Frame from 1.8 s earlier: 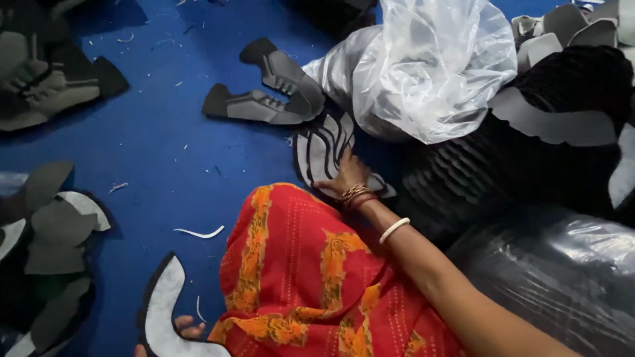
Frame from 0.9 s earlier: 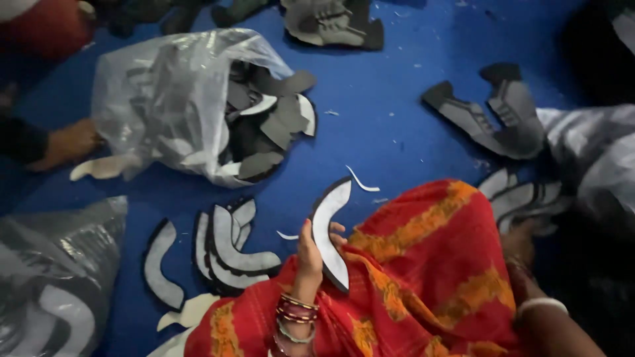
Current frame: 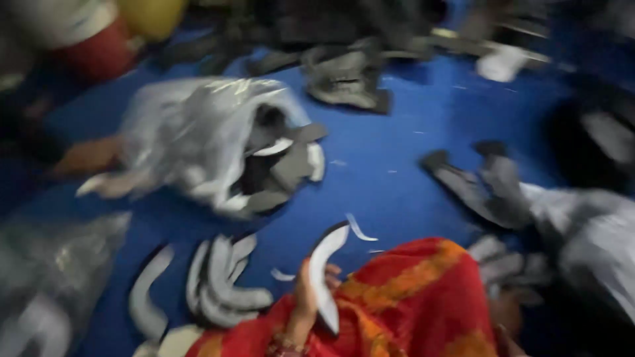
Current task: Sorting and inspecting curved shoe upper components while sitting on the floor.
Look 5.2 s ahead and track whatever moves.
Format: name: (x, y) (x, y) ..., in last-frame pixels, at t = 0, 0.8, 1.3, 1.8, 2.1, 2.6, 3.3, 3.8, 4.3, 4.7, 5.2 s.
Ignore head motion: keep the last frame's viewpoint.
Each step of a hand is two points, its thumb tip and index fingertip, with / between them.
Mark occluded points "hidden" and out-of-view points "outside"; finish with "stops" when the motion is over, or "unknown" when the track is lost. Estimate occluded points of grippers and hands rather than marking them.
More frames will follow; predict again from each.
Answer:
curved grey piece with black edge: (319, 270) (304, 272) (296, 263) (300, 253) (298, 247) (293, 250) (274, 258) (245, 259) (248, 254) (242, 253) (249, 261)
bunch of curved grey and black pieces: (298, 164) (298, 164) (298, 164) (298, 164) (299, 169) (308, 176) (335, 191) (341, 199) (345, 181) stops
left hand: (305, 262)/(330, 259) (288, 265)/(316, 259) (276, 258)/(304, 242) (284, 251)/(312, 238) (281, 249)/(306, 234) (277, 250)/(302, 234) (257, 259)/(283, 240) (228, 266)/(255, 243) (230, 266)/(258, 241) (224, 263)/(248, 237) (233, 268)/(257, 245)
right hand: (399, 247)/(431, 238) (447, 248)/(474, 242) (398, 212)/(416, 213) (315, 179)/(331, 155) (284, 173)/(297, 137) (304, 190)/(322, 175) (379, 220)/(369, 207) (350, 269)/(344, 238) (319, 210)/(308, 193) (307, 225)/(288, 201) (333, 170)/(348, 154)

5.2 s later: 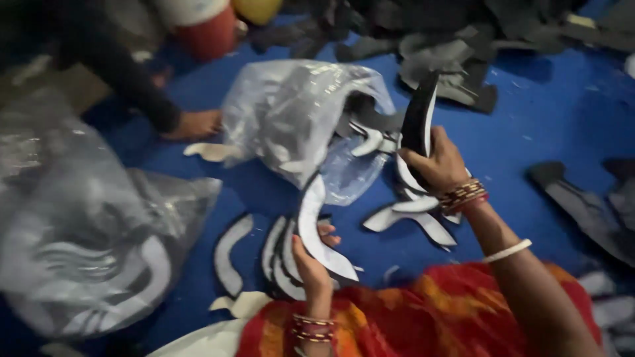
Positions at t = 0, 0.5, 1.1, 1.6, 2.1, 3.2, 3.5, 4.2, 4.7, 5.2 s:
curved grey piece with black edge: (310, 233) (325, 225) (340, 220) (351, 219) (355, 226) (305, 209) (305, 210) (314, 212) (318, 215) (402, 224)
curved grey piece with scalloped black edge: hidden (425, 181) (438, 186) (370, 220) (363, 218) (308, 207) (307, 208) (317, 211) (320, 213) (405, 224)
left hand: (295, 236)/(318, 220) (312, 226)/(333, 213) (321, 216)/(353, 208) (334, 218)/(362, 211) (344, 223)/(368, 215) (295, 214)/(312, 200) (296, 217)/(309, 207) (306, 217)/(323, 206) (304, 221)/(328, 207) (376, 255)/(389, 234)
right hand: (401, 158)/(420, 143) (418, 211)/(437, 190) (436, 211)/(455, 202) (374, 235)/(372, 232) (368, 224)/(372, 224) (359, 257)/(365, 247) (363, 261)/(368, 258) (371, 251)/(370, 234) (374, 251)/(373, 236) (421, 209)/(420, 184)

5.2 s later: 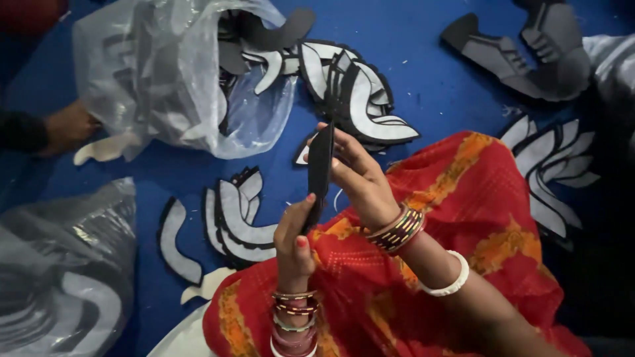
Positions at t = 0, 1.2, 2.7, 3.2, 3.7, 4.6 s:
curved grey piece with black edge: (317, 183) (358, 203) (313, 199) (313, 207) (316, 206) (315, 200)
curved grey piece with scalloped black edge: (320, 183) (361, 204) (316, 198) (316, 206) (318, 204) (317, 199)
left hand: (298, 235)/(310, 196) (352, 249)/(359, 210) (289, 202)/(328, 191) (292, 204)/(328, 190) (290, 204)/(331, 194) (297, 201)/(335, 192)
right hand: (332, 159)/(324, 124) (393, 151)/(372, 144) (351, 142)/(353, 117) (352, 149)/(351, 125) (350, 150)/(349, 131) (356, 149)/(355, 129)

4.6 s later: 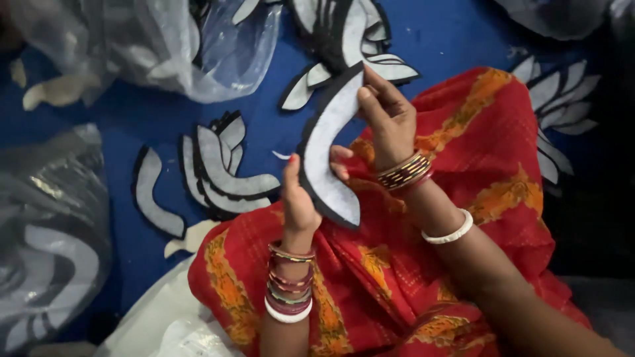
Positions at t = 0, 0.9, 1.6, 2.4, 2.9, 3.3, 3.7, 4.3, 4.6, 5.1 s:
curved grey piece with black edge: (313, 152) (279, 130) (223, 135) (165, 162) (189, 170) (201, 161) (224, 142) (220, 137) (230, 143) (237, 149)
curved grey piece with scalloped black edge: (316, 151) (302, 135) (245, 128) (177, 144) (200, 151) (240, 123) (568, 41) (429, 2) (406, 29) (406, 29)
left hand: (292, 154)/(336, 143) (260, 131)/(294, 90) (210, 138)/(233, 132) (185, 168)/(183, 162) (178, 179)/(198, 165) (200, 161)/(221, 132) (207, 157)/(220, 119) (208, 157)/(225, 116) (210, 158)/(225, 119) (214, 160)/(228, 123)
right hand: (364, 92)/(363, 67) (329, 18)/outside (330, 93)/(304, 98) (313, 215)/(313, 199) (308, 193)/(315, 171) (314, 159)/(314, 147) (589, 112)/(603, 95) (468, 44)/(484, 28) (356, 64)/(373, 51) (333, 69)/(355, 28)

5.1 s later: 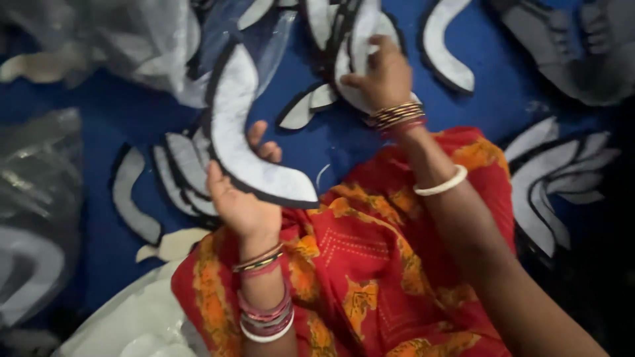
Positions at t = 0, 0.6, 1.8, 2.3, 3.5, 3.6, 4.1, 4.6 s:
curved grey piece with black edge: (233, 154) (240, 145) (248, 140) (242, 144) (134, 188) (133, 188) (137, 189) (152, 187)
curved grey piece with scalloped black edge: (357, 60) (223, 142) (228, 146) (233, 144) (136, 179) (135, 180) (136, 181) (151, 179)
left hand: (208, 163)/(227, 126) (220, 167)/(247, 139) (236, 167)/(262, 142) (228, 169)/(257, 138) (136, 211)/(154, 190) (134, 212)/(154, 189) (134, 213)/(155, 186) (141, 208)/(161, 174)
right hand: (343, 80)/(370, 42) (274, 145)/(265, 124) (265, 149)/(263, 127) (259, 161)/(249, 135) (261, 202)/(247, 176) (261, 201)/(242, 170) (259, 209)/(236, 165) (272, 216)/(245, 164)

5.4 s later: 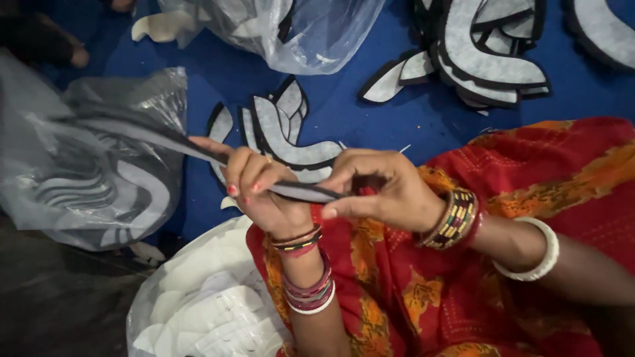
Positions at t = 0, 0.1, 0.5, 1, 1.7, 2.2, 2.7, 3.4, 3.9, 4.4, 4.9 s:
curved grey piece with black edge: (208, 154) (194, 166) (170, 212) (231, 271) (326, 152) (404, 137) (398, 146) (394, 145) (388, 137) (371, 125) (332, 138)
curved grey piece with scalloped black edge: (208, 151) (194, 164) (170, 212) (231, 271) (330, 152) (407, 138) (400, 146) (397, 145) (390, 137) (374, 125) (336, 136)
left hand: (225, 163)/(203, 138) (228, 178)/(190, 156) (215, 209)/(170, 204) (199, 230)/(238, 270) (288, 169)/(340, 142) (377, 200)/(397, 150) (385, 215)/(400, 157) (383, 218)/(390, 160) (375, 205)/(386, 145) (335, 171)/(369, 118) (303, 130)/(359, 136)
right hand: (332, 216)/(327, 191) (334, 228)/(331, 206) (337, 240)/(336, 226) (349, 216)/(342, 205) (389, 99)/(380, 75) (447, 94)/(387, 37) (448, 84)/(391, 40) (458, 69)/(406, 32) (443, 32)/(396, 28) (427, 26)/(404, 33) (402, 27)/(388, 11)

